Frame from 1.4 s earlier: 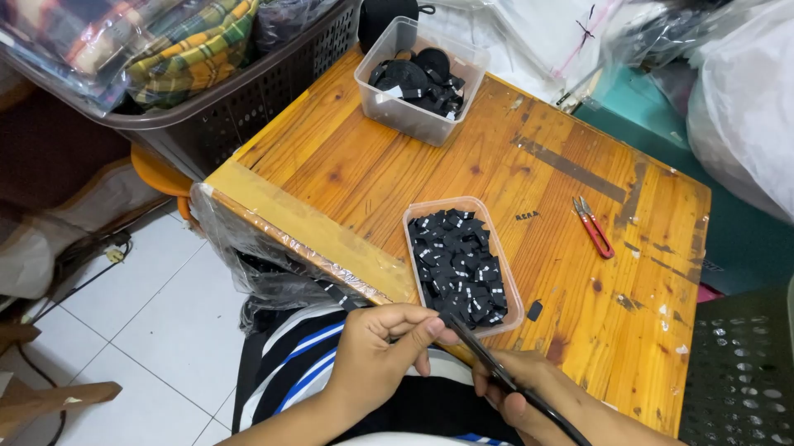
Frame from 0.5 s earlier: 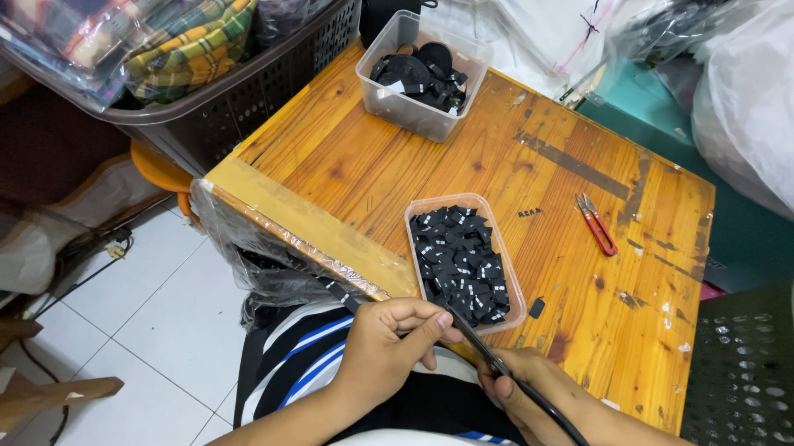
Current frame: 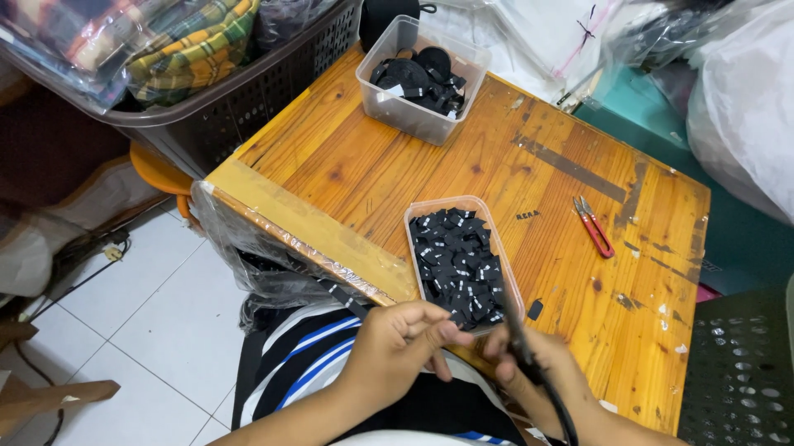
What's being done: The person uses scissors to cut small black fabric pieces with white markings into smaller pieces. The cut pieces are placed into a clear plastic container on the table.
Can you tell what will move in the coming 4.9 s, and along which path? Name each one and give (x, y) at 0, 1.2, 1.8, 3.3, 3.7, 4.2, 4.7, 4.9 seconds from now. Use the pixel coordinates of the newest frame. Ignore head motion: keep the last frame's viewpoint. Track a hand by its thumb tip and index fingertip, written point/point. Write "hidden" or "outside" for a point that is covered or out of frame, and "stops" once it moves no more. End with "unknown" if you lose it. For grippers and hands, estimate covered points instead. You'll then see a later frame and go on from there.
large black scissors: (530, 364) (524, 373) (510, 375) (548, 348) (529, 376) (507, 375) (500, 368) (515, 367)
left hand: (457, 325)/(455, 336) (432, 309)/(437, 307) (444, 318)/(453, 320) (469, 353)/(471, 351) (431, 306)/(435, 308) (444, 318)/(452, 319) (446, 312)/(454, 321) (443, 311)/(447, 317)
right hand: (497, 364)/(486, 358) (506, 434)/(495, 384) (474, 387)/(503, 395) (506, 340)/(508, 347) (531, 435)/(491, 387) (492, 416)/(489, 399) (474, 373)/(499, 396) (478, 370)/(495, 386)

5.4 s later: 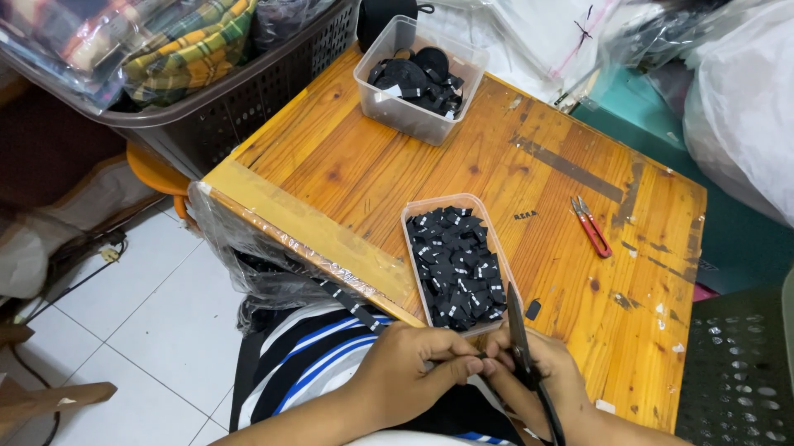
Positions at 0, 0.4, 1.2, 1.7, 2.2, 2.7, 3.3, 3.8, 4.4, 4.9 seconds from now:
large black scissors: (527, 367) (536, 359) (523, 385) (514, 372) (510, 371) (525, 367) (543, 374) (524, 381) (514, 372) (523, 364)
black fabric label strip with white markings: (361, 313) (354, 306) (344, 297) (349, 297) (349, 299) (363, 314) (345, 302) (344, 300) (349, 302) (351, 304)
left hand: (482, 363)/(474, 374) (461, 342)/(466, 342) (439, 315)/(453, 323) (444, 321)/(457, 324) (447, 318)/(459, 322) (477, 369)/(476, 309) (444, 329)/(443, 323) (440, 325)/(447, 313) (458, 328)/(462, 328) (460, 334)/(455, 311)
right hand: (480, 358)/(491, 365) (498, 399)/(499, 357) (501, 437)/(499, 398) (488, 388)/(503, 397) (478, 377)/(510, 400) (475, 370)/(483, 365) (548, 443)/(513, 406) (512, 434)/(502, 404) (480, 385)/(502, 401) (483, 371)/(492, 382)

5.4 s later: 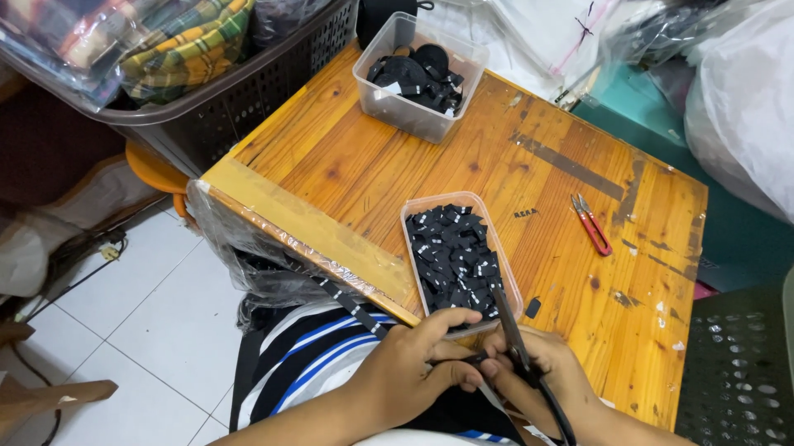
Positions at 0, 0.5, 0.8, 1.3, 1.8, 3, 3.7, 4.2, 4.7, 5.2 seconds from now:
large black scissors: (524, 364) (547, 372) (527, 382) (512, 374) (504, 364) (535, 350) (522, 375) (517, 373) (507, 368) (505, 367)
black fabric label strip with white markings: (363, 316) (345, 301) (341, 294) (344, 297) (347, 299) (360, 312) (343, 294) stops
left hand: (477, 370)/(477, 317) (444, 326)/(449, 321) (434, 317)/(438, 304) (442, 324)/(446, 308) (449, 327)/(452, 316) (480, 376)/(471, 320) (427, 308)/(435, 309) (446, 320)/(457, 324) (447, 320)/(460, 329) (450, 321)/(463, 333)
right hand: (484, 360)/(495, 369) (516, 436)/(504, 380) (529, 427)/(488, 400) (505, 393)/(485, 398) (499, 370)/(486, 397) (490, 348)/(494, 355) (517, 440)/(493, 392) (514, 428)/(494, 394) (485, 383)/(504, 393) (490, 375)/(506, 395)

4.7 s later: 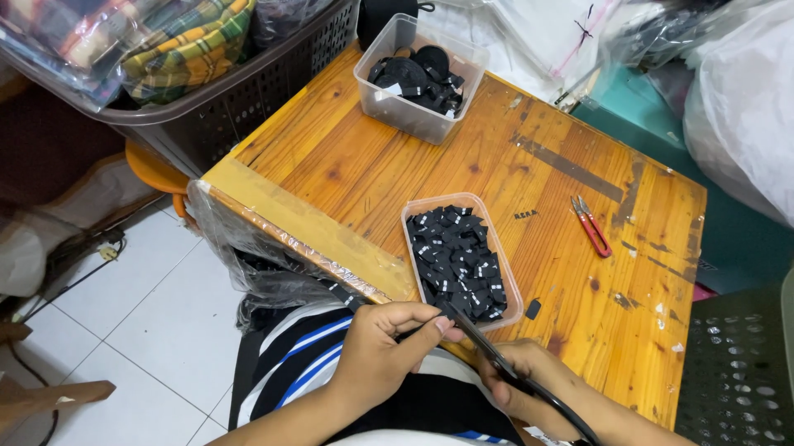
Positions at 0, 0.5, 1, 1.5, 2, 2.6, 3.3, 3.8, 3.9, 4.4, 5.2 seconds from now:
large black scissors: (507, 370) (505, 368) (507, 362) (534, 363) (524, 376) (511, 376) (505, 369) (504, 365) (507, 360) (527, 368) (516, 372)
black fabric label strip with white markings: (347, 299) (348, 299) (347, 299) (361, 314) (341, 295) (340, 296) (345, 298) (346, 300) (347, 300) (364, 317) (341, 296)
left hand: (447, 322)/(460, 331) (450, 323)/(463, 335) (445, 319)/(459, 326) (478, 373)/(484, 367) (435, 307)/(443, 309) (434, 308)/(445, 309) (447, 319)/(458, 327) (448, 315)/(459, 324) (446, 315)/(453, 324) (482, 374)/(479, 382) (434, 302)/(443, 305)
right hand: (485, 385)/(504, 395) (490, 377)/(506, 397) (482, 367)/(511, 395) (489, 359)/(495, 366) (493, 422)/(503, 396) (504, 414)/(498, 402) (498, 381)/(502, 404) (489, 372)/(506, 399) (495, 371)/(500, 396) (481, 367)/(494, 375) (518, 413)/(516, 398)

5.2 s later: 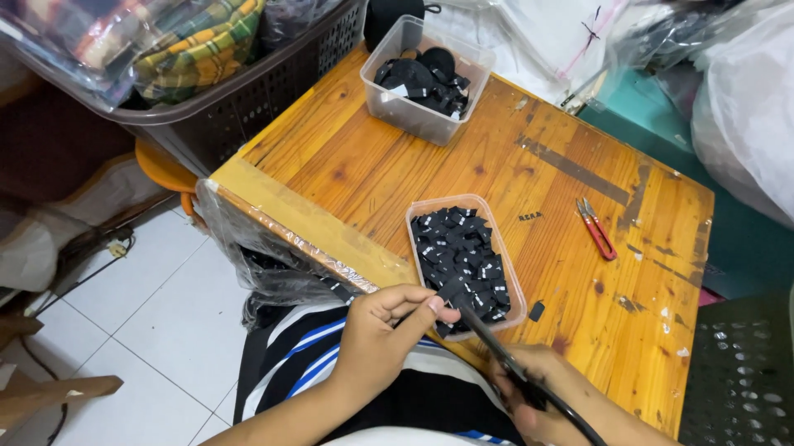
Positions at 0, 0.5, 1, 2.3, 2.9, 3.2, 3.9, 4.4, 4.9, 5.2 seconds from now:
large black scissors: (519, 372) (512, 371) (508, 364) (562, 351) (521, 372) (517, 374) (511, 366) (509, 361) (540, 354) (535, 350)
black fabric label strip with white markings: (346, 295) (349, 297) (351, 299) (367, 307) (349, 296) (353, 299) (355, 300) (356, 302) (365, 308) (371, 316)
left hand: (438, 302)/(447, 305) (447, 308)/(459, 319) (454, 308)/(463, 319) (481, 350)/(481, 353) (439, 302)/(450, 307) (454, 313)/(463, 329) (457, 310)/(464, 328) (460, 309)/(467, 324) (471, 340)/(479, 318) (483, 363)/(485, 331)
right hand: (521, 412)/(519, 398) (502, 392)/(517, 395) (493, 376)/(511, 394) (515, 353)/(523, 344) (509, 437)/(510, 394) (496, 424)/(512, 400) (488, 375)/(517, 398) (485, 370)/(515, 397) (496, 357)/(495, 344) (493, 348)/(498, 354)

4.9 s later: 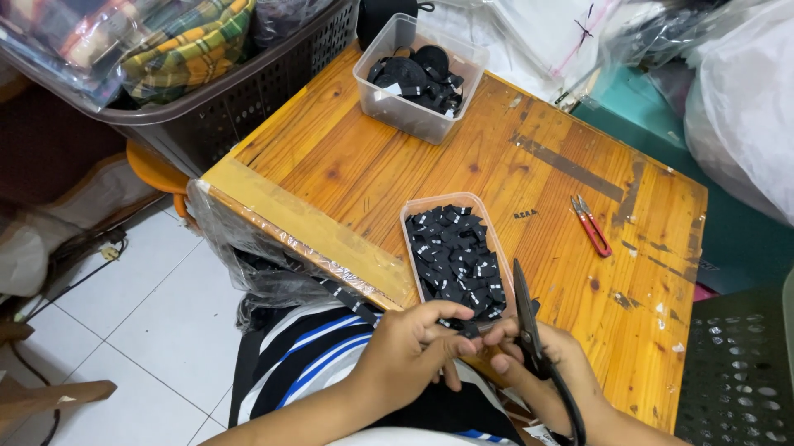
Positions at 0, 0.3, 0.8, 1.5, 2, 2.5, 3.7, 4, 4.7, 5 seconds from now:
large black scissors: (536, 353) (531, 349) (555, 363) (527, 367) (525, 368) (522, 367) (552, 341) (544, 364) (519, 370) (518, 369)
black fabric label strip with white markings: (360, 308) (366, 316) (350, 307) (347, 303) (350, 304) (350, 304) (365, 316) (351, 301) (345, 296) (345, 294)
left hand: (466, 340)/(474, 318) (478, 363)/(481, 331) (456, 324)/(455, 320) (455, 320)/(459, 305) (460, 323)/(462, 316) (457, 320)/(462, 321) (480, 361)/(476, 364) (457, 325)/(471, 329) (449, 316)/(460, 329) (445, 314)/(457, 330)
right hand: (493, 357)/(491, 344) (489, 347)/(494, 354) (550, 425)/(523, 381) (498, 412)/(510, 396) (485, 382)/(515, 391) (484, 378)/(519, 391) (509, 339)/(514, 346) (581, 439)/(523, 384) (535, 435)/(516, 388) (529, 438)/(510, 389)

